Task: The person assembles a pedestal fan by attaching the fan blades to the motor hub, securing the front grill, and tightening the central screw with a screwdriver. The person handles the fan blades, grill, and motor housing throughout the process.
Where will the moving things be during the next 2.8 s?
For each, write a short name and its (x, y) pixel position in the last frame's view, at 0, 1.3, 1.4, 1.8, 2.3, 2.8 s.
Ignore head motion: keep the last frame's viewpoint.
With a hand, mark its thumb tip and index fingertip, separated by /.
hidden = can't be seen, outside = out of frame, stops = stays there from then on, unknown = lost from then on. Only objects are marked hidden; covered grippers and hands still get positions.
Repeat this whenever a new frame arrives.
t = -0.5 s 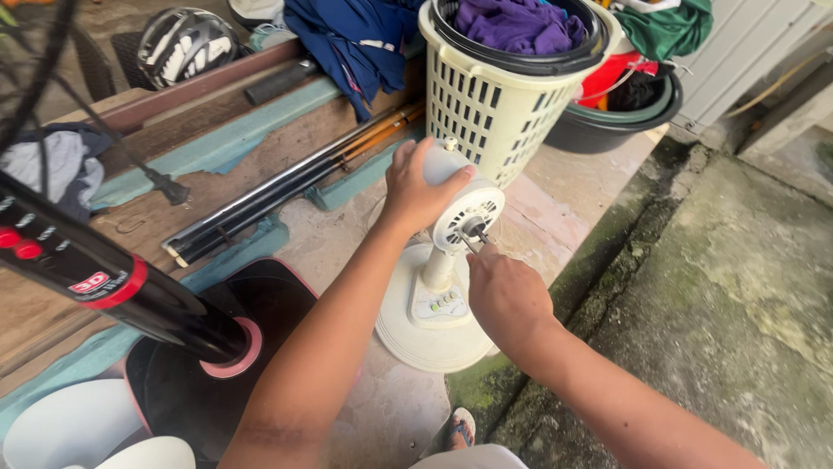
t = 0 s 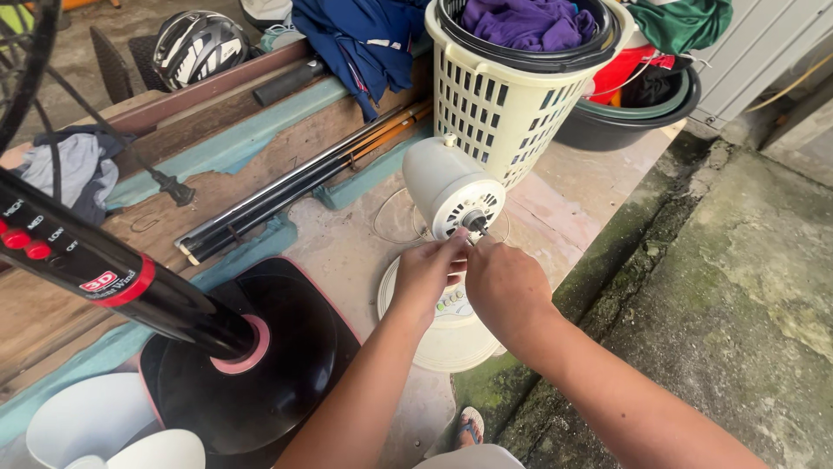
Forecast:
black-handled screwdriver: (467, 245) (475, 254) (472, 254) (475, 262) (483, 262) (482, 263)
left hand: (460, 237)/(466, 253) (463, 225)/(471, 241) (462, 223)/(472, 239) (459, 222)/(471, 237) (469, 232)/(476, 247) (468, 230)/(478, 245)
right hand: (480, 261)/(480, 270) (483, 282)/(489, 297) (486, 290)/(489, 299) (486, 264)/(470, 283) (480, 261)/(473, 281) (485, 262)/(469, 276)

